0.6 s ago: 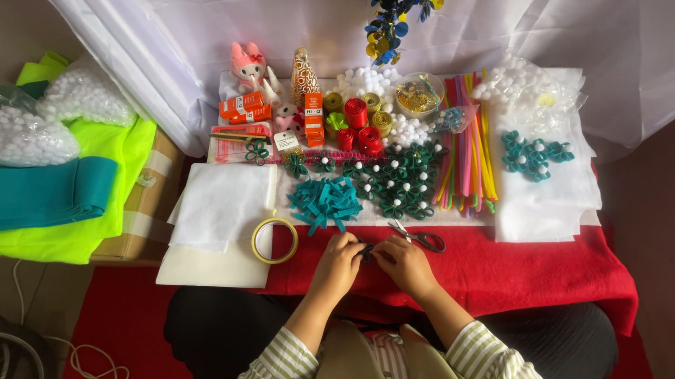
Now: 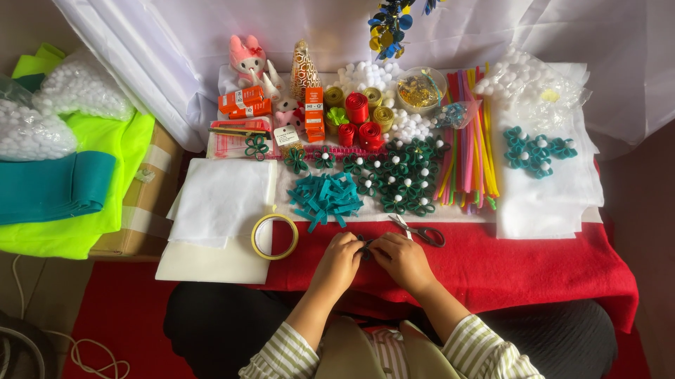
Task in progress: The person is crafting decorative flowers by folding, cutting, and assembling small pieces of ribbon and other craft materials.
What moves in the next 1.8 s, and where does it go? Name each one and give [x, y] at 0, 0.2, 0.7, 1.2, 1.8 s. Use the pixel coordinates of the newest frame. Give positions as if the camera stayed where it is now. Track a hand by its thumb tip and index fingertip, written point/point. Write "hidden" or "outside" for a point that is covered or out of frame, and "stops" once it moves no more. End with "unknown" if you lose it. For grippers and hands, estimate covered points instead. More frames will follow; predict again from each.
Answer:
left hand: [358, 255]/[364, 244] [358, 255]/[363, 244] [358, 255]/[363, 245] [359, 261]/[361, 258] [361, 258]/[363, 241]

